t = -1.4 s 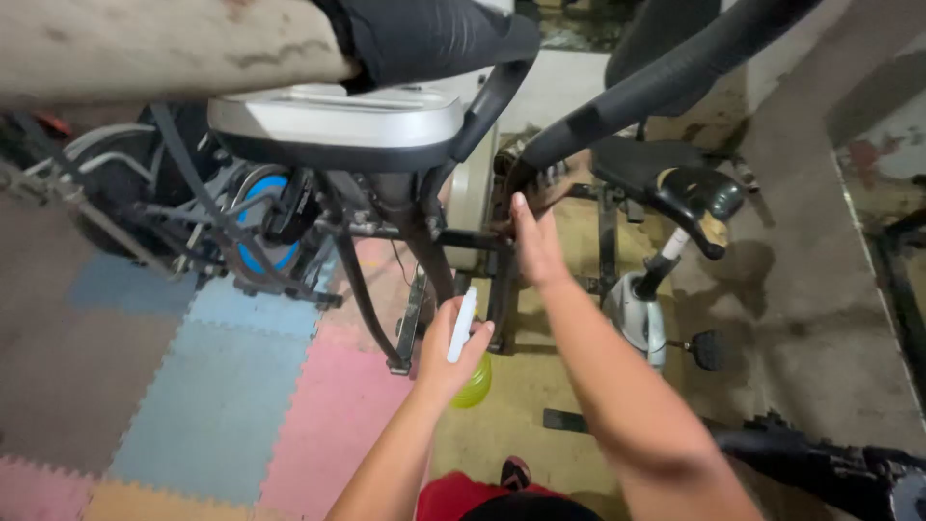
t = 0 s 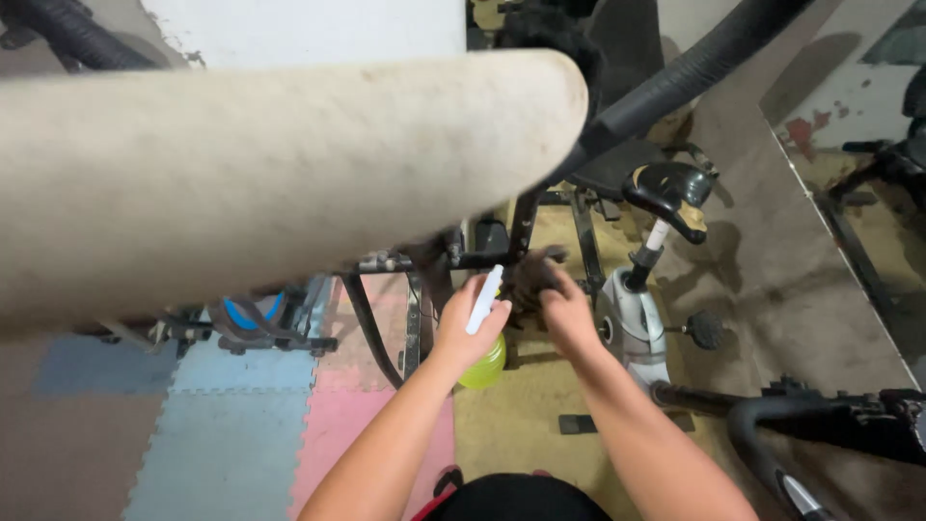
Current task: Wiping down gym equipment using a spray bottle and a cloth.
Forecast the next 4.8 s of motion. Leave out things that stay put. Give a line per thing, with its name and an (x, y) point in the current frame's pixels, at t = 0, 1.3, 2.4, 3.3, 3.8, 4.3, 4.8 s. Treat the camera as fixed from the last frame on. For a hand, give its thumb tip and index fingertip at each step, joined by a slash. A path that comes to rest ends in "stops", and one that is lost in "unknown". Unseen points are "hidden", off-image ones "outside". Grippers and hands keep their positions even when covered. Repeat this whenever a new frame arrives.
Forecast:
yellow spray bottle with white nozzle: (486, 357) (449, 377) hidden (439, 346) (461, 337) (450, 313) (451, 300)
dark patterned cleaning cloth: (534, 274) (507, 257) hidden (508, 236) (521, 239) hidden hidden
left hand: (506, 306)/(495, 280) (461, 327)/(450, 307) (413, 294)/(397, 268) (453, 299)/(441, 278) (476, 287)/(464, 270) (465, 256)/(454, 241) (462, 249)/(452, 232)
right hand: (544, 299)/(543, 274) (478, 277)/(488, 266) (447, 269)/(439, 241) (492, 267)/(474, 243) (533, 223)/(531, 216) (531, 204)/(536, 182) (544, 163)/(529, 140)

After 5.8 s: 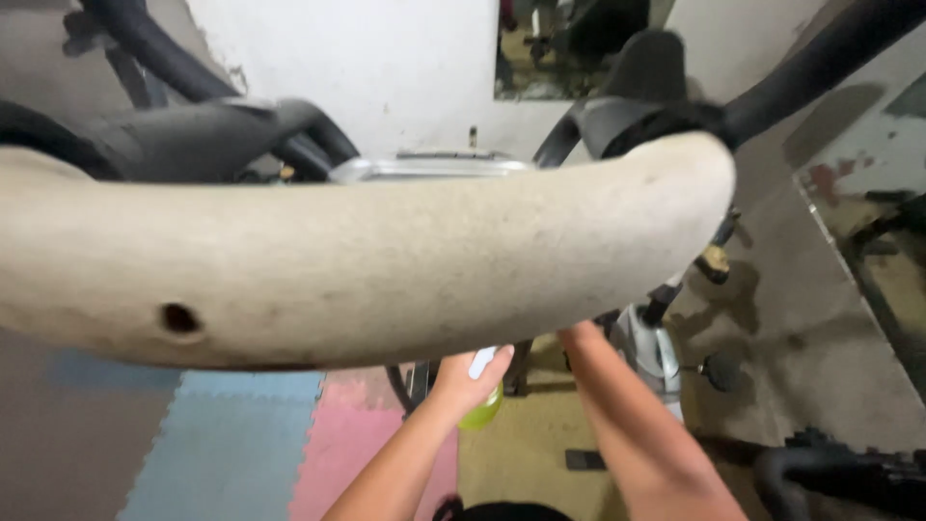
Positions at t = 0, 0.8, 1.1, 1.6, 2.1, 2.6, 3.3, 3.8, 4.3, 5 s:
yellow spray bottle with white nozzle: (483, 404) (518, 364) (514, 366) (524, 305) (526, 274) (517, 266) (534, 252) (531, 252) (635, 195) (667, 148)
dark patterned cleaning cloth: hidden hidden hidden (673, 123) (705, 63) (551, 243) (555, 156) (640, 101) (724, 155) outside
left hand: (509, 350)/(504, 327) (511, 294)/(529, 278) (497, 291)/(519, 270) (531, 270)/(533, 224) (546, 222)/(545, 191) (543, 210)/(546, 178) (579, 198)/(589, 156) (575, 196)/(585, 161) (704, 102)/(698, 88) (777, 34)/(745, 6)
right hand: (544, 263)/(550, 241) (614, 168)/(594, 156) (665, 121)/(668, 94) (592, 157)/(598, 143) (643, 128)/(650, 85) (541, 259)/(534, 243) (619, 166)/(580, 157) (717, 115)/(666, 97) (778, 162)/(735, 119) outside

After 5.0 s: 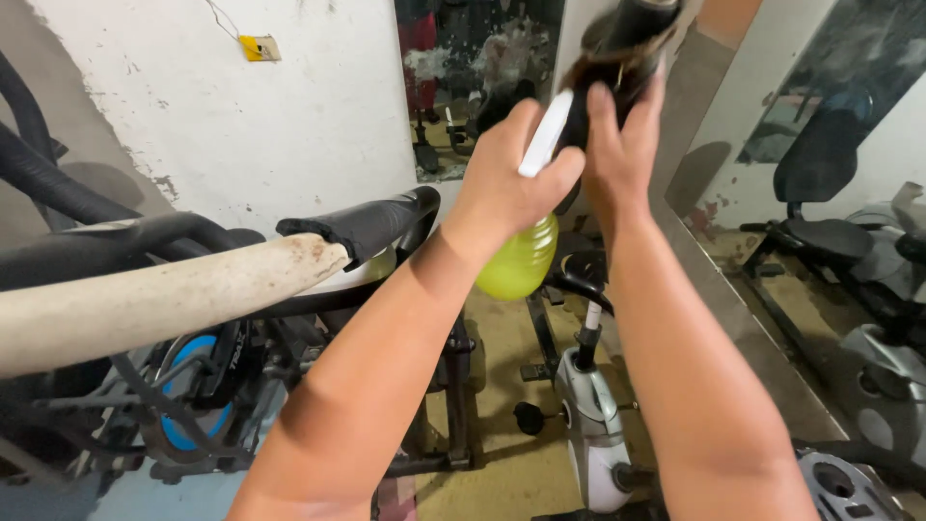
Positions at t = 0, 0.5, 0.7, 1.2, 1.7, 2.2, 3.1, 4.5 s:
yellow spray bottle with white nozzle: (521, 243) (483, 310) (492, 308) (475, 305) (471, 314) (495, 276) (549, 286) (553, 256)
dark patterned cleaning cloth: (613, 69) (565, 173) (606, 69) (591, 81) (545, 163) (572, 37) (563, 142) (617, 94)
left hand: (572, 152)/(550, 132) (520, 239)/(521, 219) (518, 251)/(515, 231) (505, 245)/(505, 225) (491, 253)/(486, 224) (513, 203)/(511, 186) (573, 191)/(559, 173) (594, 153)/(570, 146)
right hand: (595, 96)/(641, 50) (575, 211)/(547, 179) (606, 129)/(584, 96) (583, 149)/(563, 115) (517, 220)/(516, 204) (606, 75)/(571, 38) (631, 94)/(574, 111) (621, 78)/(686, 26)

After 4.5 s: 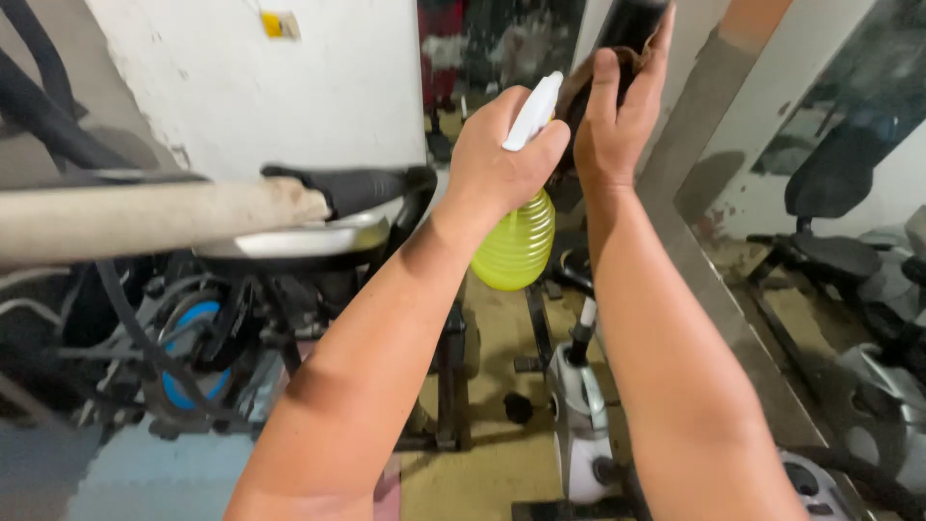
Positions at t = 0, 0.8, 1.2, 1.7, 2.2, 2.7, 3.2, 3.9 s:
yellow spray bottle with white nozzle: (518, 226) (541, 278) (569, 244) (507, 214) (502, 166) (499, 164) (501, 153) (504, 158)
dark patterned cleaning cloth: (596, 84) (620, 223) (670, 167) outside outside outside (635, 97) outside
left hand: (558, 131)/(542, 125) (596, 218)/(604, 203) (622, 178)/(637, 151) (524, 125)/(521, 108) (525, 78)/(523, 53) (524, 73)/(521, 52) (526, 48)/(523, 33) (532, 53)/(523, 17)
right hand: (599, 69)/(661, 24) (674, 192)/(631, 183) (729, 173)/(670, 135) outside outside outside (650, 114)/(640, 105) outside

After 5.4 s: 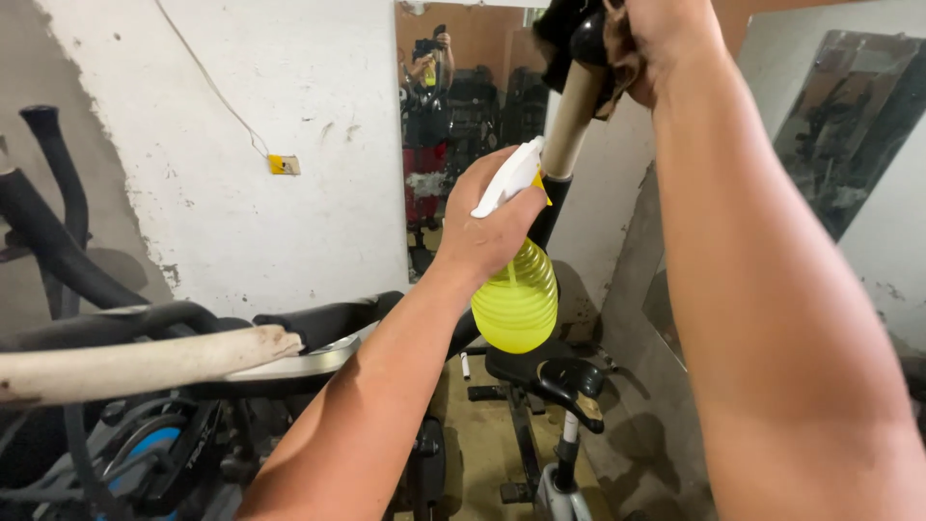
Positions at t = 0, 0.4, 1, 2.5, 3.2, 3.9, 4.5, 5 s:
yellow spray bottle with white nozzle: (515, 275) (544, 320) outside outside outside outside outside outside
dark patterned cleaning cloth: (596, 43) (596, 81) (474, 261) (426, 327) (402, 352) (420, 366) (402, 444) (391, 479)
left hand: (538, 195)/(529, 154) (565, 230)/(554, 194) (449, 440)/(444, 407) (400, 444)/(375, 430) (361, 509)/(346, 482) outside/(343, 498) outside/(304, 509) outside
right hand: (587, 11)/outside (624, 90)/(607, 45) (484, 256)/(485, 286) (422, 326)/(387, 344) (409, 317)/(386, 337) (430, 358)/(395, 381) (406, 413)/(409, 383) (385, 519)/(381, 473)

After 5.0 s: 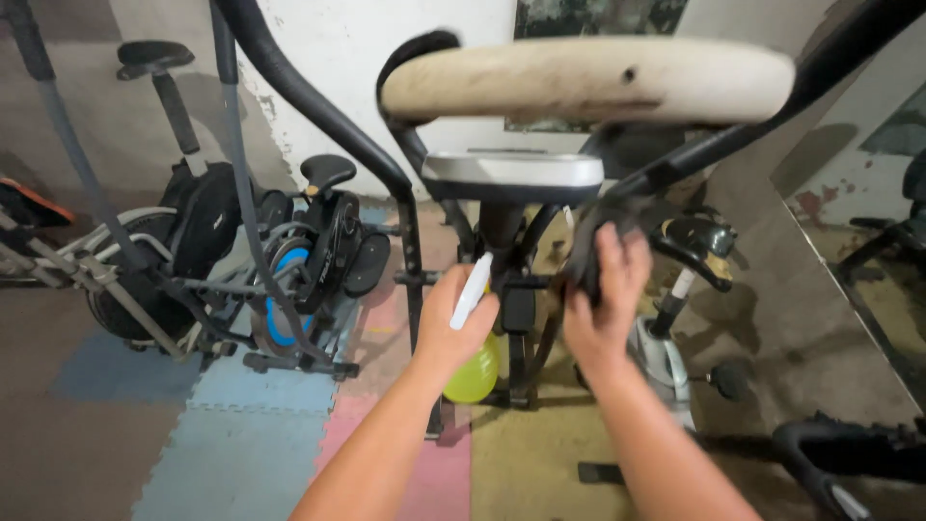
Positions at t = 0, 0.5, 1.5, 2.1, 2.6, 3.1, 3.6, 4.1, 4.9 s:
yellow spray bottle with white nozzle: (472, 359) (445, 353) (519, 308) (533, 302) (450, 306) (388, 300) (400, 315) (462, 323) (508, 301)
dark patterned cleaning cloth: (598, 246) (501, 168) (579, 145) (611, 142) (552, 179) (521, 177) (494, 159) (633, 201) (569, 231)
left hand: (490, 299)/(480, 279) (452, 299)/(445, 275) (537, 240)/(528, 210) (549, 237)/(543, 206) (460, 256)/(467, 226) (391, 250)/(395, 217) (406, 267)/(410, 230) (478, 266)/(478, 243) (538, 239)/(528, 222)
right hand: (578, 282)/(598, 236) (465, 221)/(445, 163) (587, 154)/(592, 135) (611, 132)/(585, 133) (587, 217)/(554, 160) (470, 213)/(476, 188) (463, 219)/(468, 190) (641, 247)/(629, 201) (552, 253)/(587, 221)

